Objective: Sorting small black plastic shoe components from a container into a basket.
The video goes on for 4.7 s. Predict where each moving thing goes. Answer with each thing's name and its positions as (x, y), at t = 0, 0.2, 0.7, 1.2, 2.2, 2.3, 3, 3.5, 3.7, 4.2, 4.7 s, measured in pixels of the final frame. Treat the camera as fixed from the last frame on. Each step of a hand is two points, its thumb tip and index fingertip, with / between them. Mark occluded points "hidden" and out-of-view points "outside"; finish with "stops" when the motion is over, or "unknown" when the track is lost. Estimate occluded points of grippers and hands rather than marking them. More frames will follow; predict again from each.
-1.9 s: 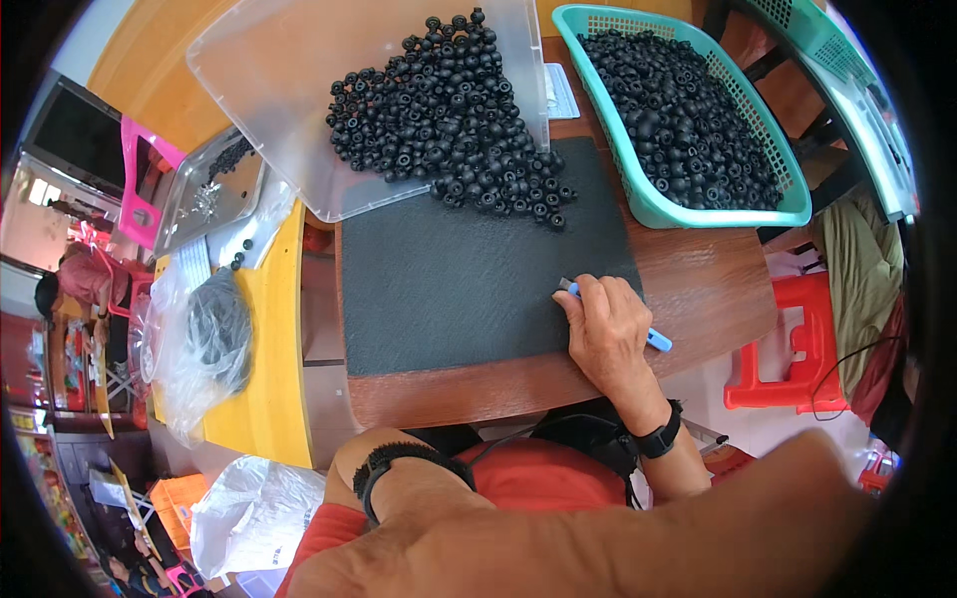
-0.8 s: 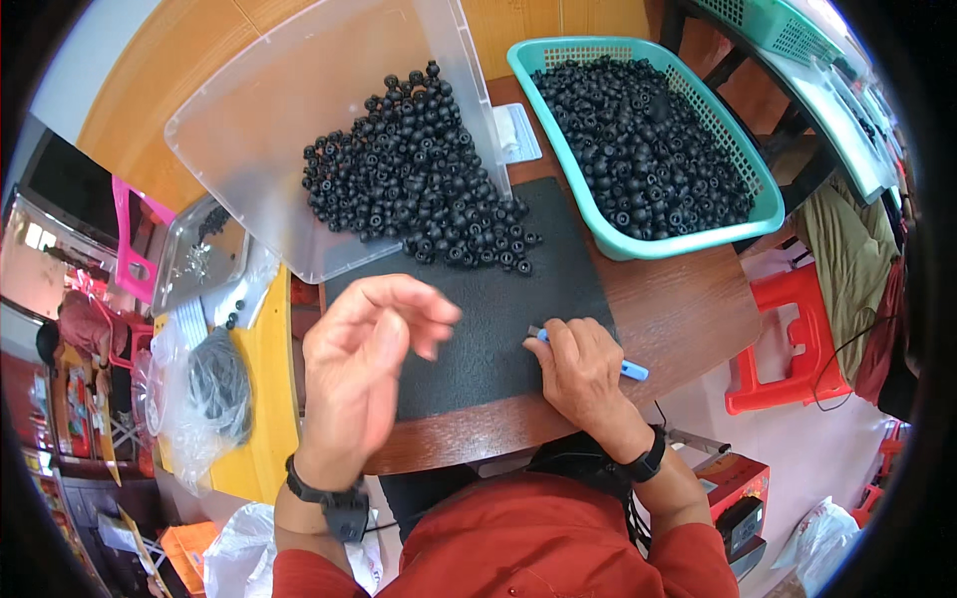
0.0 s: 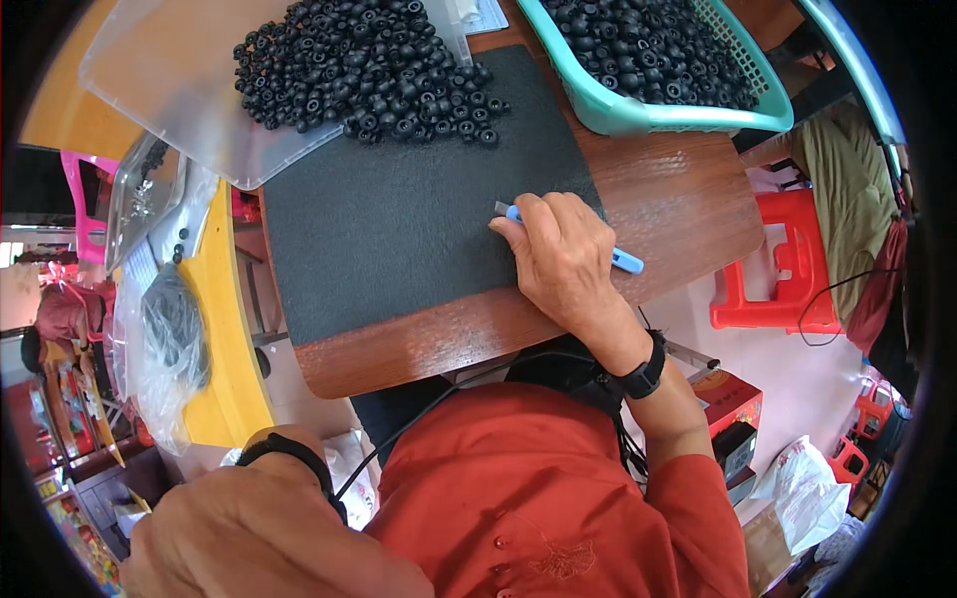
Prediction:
blue utility knife: (570, 238) (573, 240) (565, 239) (569, 242) (572, 238) (571, 238) (573, 239) (570, 236) (574, 238) (575, 239) (534, 282)
small round black plastic piece: hidden hidden hidden hidden hidden hidden hidden hidden hidden (422, 193) (419, 286)
left hand: outside outside (445, 349)/(497, 279) (521, 150)/(519, 95) (452, 176)/(469, 138) (449, 178)/(466, 138) (465, 174)/(478, 158) (456, 162)/(463, 152) (476, 177)/(473, 172) (434, 211)/(437, 186) (408, 290)/(422, 264)
right hand: (501, 222)/(519, 212) (505, 228)/(524, 223) (503, 230)/(522, 222) (501, 234)/(520, 227) (508, 229)/(524, 214) (509, 229)/(523, 213) (506, 227)/(523, 212) (505, 223)/(519, 210) (508, 224)/(523, 212) (511, 227)/(526, 215) (464, 284)/(488, 257)

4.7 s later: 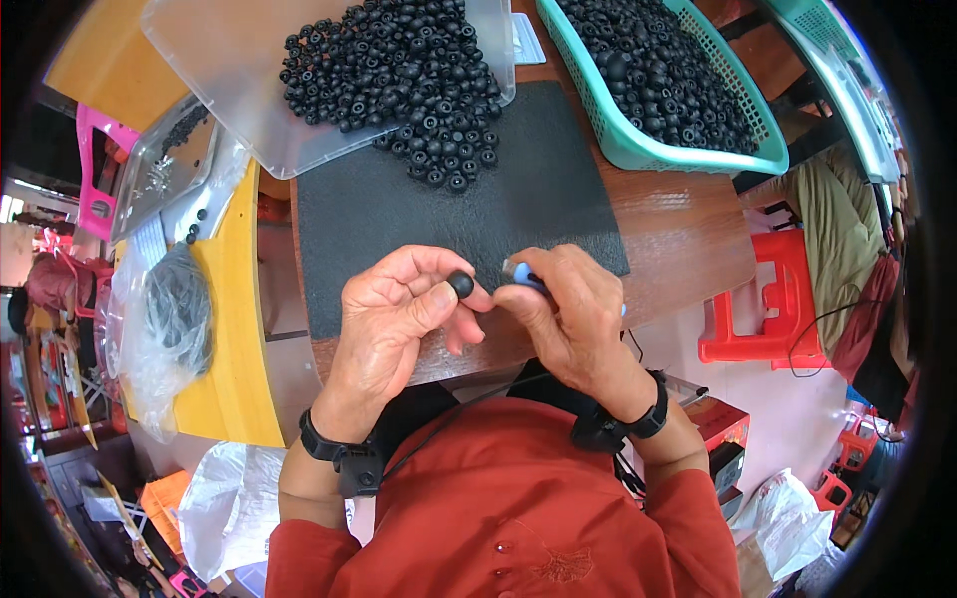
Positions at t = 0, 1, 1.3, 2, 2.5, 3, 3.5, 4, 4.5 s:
blue utility knife: (564, 290) (540, 315) (535, 324) (550, 302) (562, 296) (554, 300) (544, 292) (520, 305) (522, 313)
small round black plastic piece: (461, 284) (462, 306) (464, 315) (411, 270) hidden hidden hidden hidden hidden
small round black plastic piece: hidden hidden hidden hidden hidden (385, 155) (412, 266) (439, 302) (445, 308)
left hand: (452, 286)/(463, 265) (460, 311)/(467, 286) (461, 319)/(470, 300) (395, 249)/(415, 254) (381, 160)/(377, 139) (384, 163)/(378, 147) (402, 262)/(418, 246) (430, 304)/(438, 277) (440, 308)/(447, 284)
right hand: (500, 287)/(524, 264) (469, 319)/(494, 297) (466, 331)/(490, 312) (483, 305)/(504, 286) (498, 292)/(517, 279) (490, 296)/(507, 284) (473, 292)/(498, 274) (443, 323)/(470, 286) (448, 321)/(474, 296)

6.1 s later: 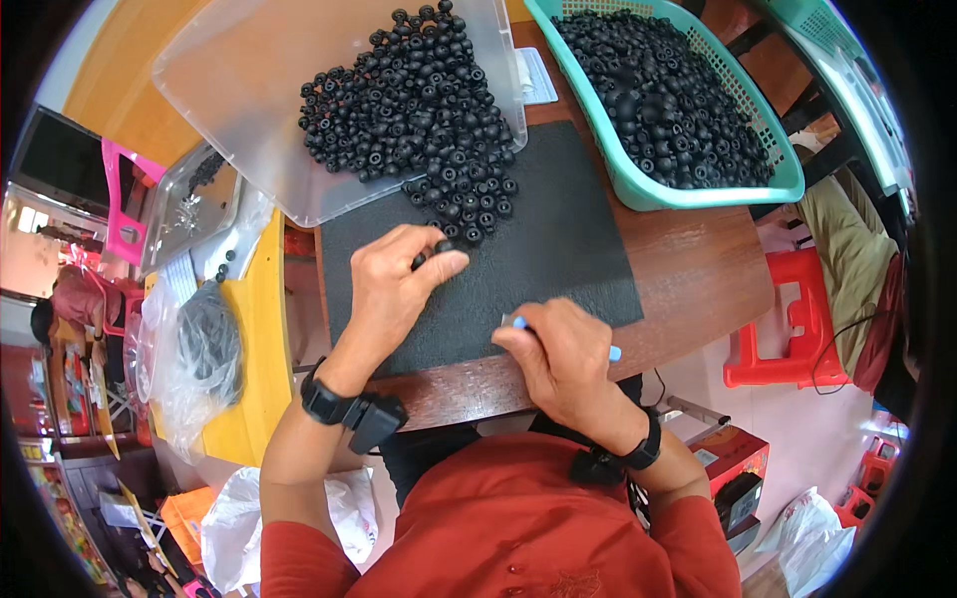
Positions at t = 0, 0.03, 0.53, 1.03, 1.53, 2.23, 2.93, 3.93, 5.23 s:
blue utility knife: (562, 336) (563, 333) (531, 334) (533, 357) (532, 360) (533, 367) (563, 347) (576, 348) (542, 354)
small round black plastic piece: (444, 247) (447, 258) (471, 347) (453, 347) (457, 355) (461, 358) (474, 259) hidden hidden
left hand: (462, 259)/(440, 245) (465, 271)/(445, 255) (485, 368)/(469, 334) (446, 355)/(457, 327) (451, 365)/(462, 336) (452, 364)/(464, 343) (460, 226)/(481, 246) (412, 180)/(414, 175) (438, 348)/(448, 325)
right hand: (494, 334)/(516, 324) (495, 330)/(518, 320) (480, 332)/(483, 340) (463, 374)/(490, 345) (458, 373)/(483, 342) (462, 374)/(487, 356) (492, 347)/(517, 329) (506, 351)/(529, 337) (471, 367)/(494, 337)

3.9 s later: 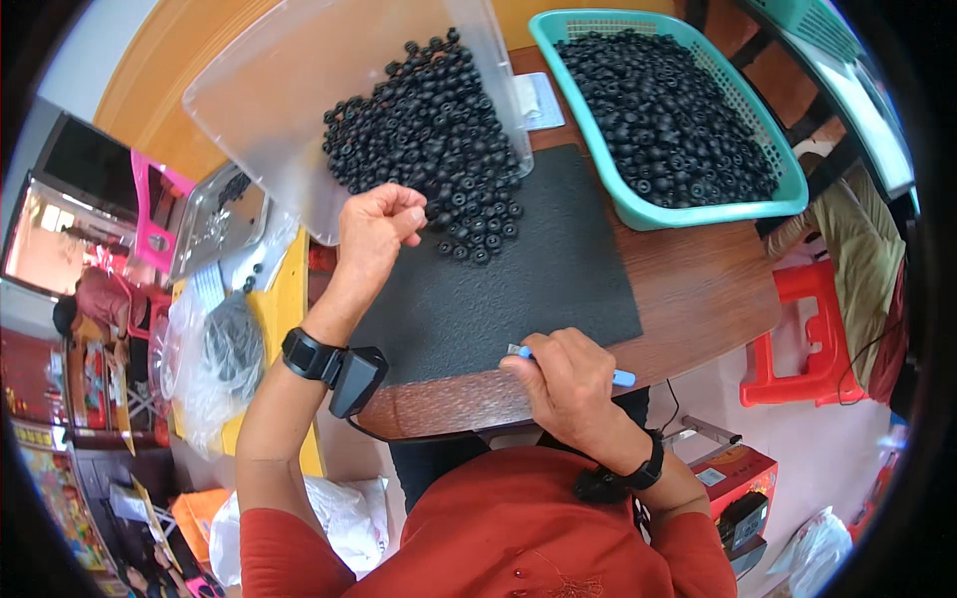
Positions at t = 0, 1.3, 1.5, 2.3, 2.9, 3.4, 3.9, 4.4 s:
blue utility knife: (571, 365) (535, 369) (529, 374) (536, 386) (540, 379) (553, 370) stops
small round black plastic piece: hidden (445, 358) (456, 371) (464, 382) (450, 368) hidden hidden hidden
left hand: (424, 207)/(426, 202) (438, 361)/(450, 340) (447, 374)/(458, 352) (458, 391)/(464, 367) (432, 362)/(459, 353) (443, 253)/(445, 265) (462, 257)/(446, 248) (468, 266)/(463, 248)
right hand: (505, 366)/(527, 354) (470, 379)/(491, 352) (460, 387)/(485, 357) (468, 391)/(496, 381) (475, 386)/(501, 373) (490, 371)/(513, 360) stops

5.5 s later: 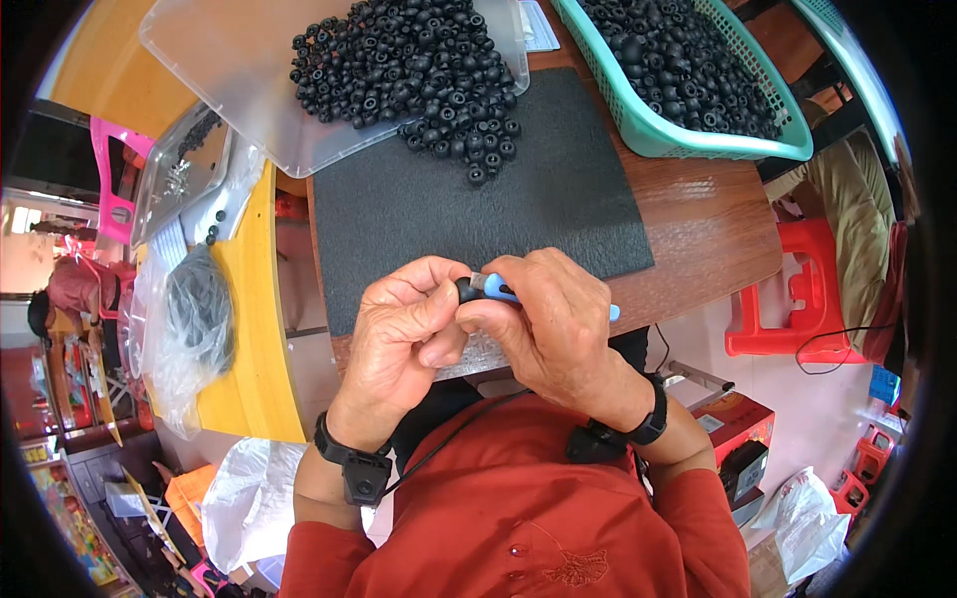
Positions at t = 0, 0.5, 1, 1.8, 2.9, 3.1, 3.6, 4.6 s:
blue utility knife: (544, 296) (551, 313) (550, 301) (575, 295) (578, 291) (568, 288) (559, 294) (562, 294)
small round black plastic piece: hidden hidden hidden hidden (476, 244) (467, 263) (479, 282) (489, 278)
left hand: (444, 282)/(465, 278) (453, 290)/(478, 292) (434, 276)/(462, 284) (467, 181)/(470, 163) (473, 237)/(472, 226) (458, 255)/(468, 244) (464, 275)/(484, 259) (470, 264)/(501, 270)
right hand: (461, 313)/(494, 279) (467, 322)/(505, 305) (472, 314)/(502, 285) (502, 295)/(528, 279) (505, 288)/(532, 272) (494, 286)/(521, 269) (481, 301)/(512, 271) (484, 296)/(514, 270)

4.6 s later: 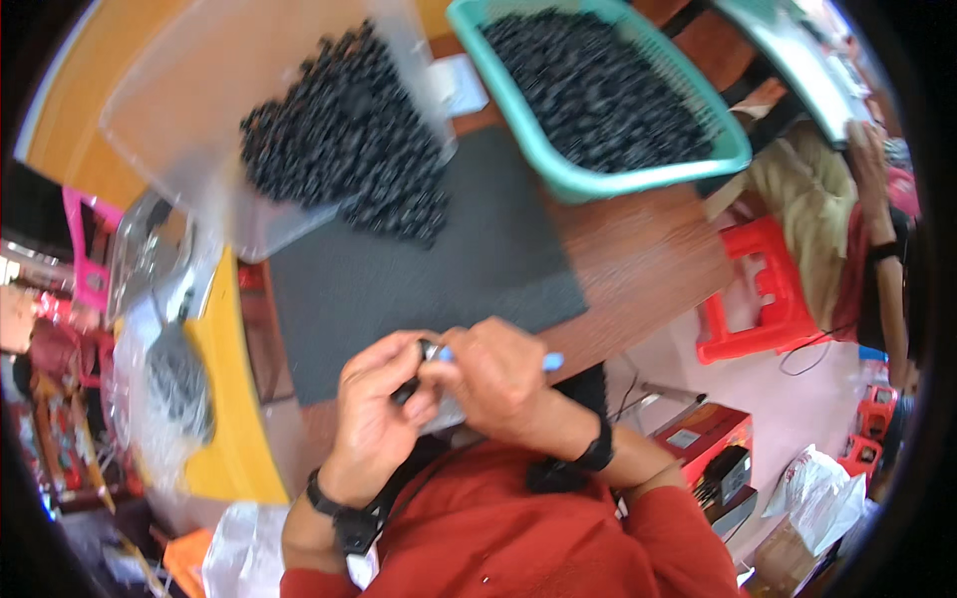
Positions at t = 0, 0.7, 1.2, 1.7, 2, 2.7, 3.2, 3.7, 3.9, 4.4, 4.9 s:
blue utility knife: (493, 357) (538, 352) (516, 352) (513, 352) (520, 349) (487, 361) (481, 363) (470, 369) (470, 371) (477, 375) (488, 357)
small round black plastic piece: hidden hidden hidden hidden (394, 274) (387, 352) (394, 370) (397, 376) (401, 380) (407, 384) (340, 292)
left hand: (405, 341)/(436, 342) (598, 39)/(591, 66) (363, 239)/(363, 219) (399, 247)/(392, 232) (402, 285)/(393, 262) (386, 362)/(392, 332) (397, 378)/(403, 346) (394, 388)/(385, 351) (397, 392)/(389, 356) (406, 390)/(402, 362) (327, 281)/(339, 268)
right hand: (423, 368)/(445, 342) (470, 353)/(494, 337) (447, 359)/(469, 338) (444, 359)/(467, 340) (450, 354)/(473, 335) (422, 370)/(441, 349) (421, 372)/(437, 351) (407, 390)/(423, 354) (408, 394)/(422, 358) (414, 390)/(440, 377) (429, 371)/(441, 343)

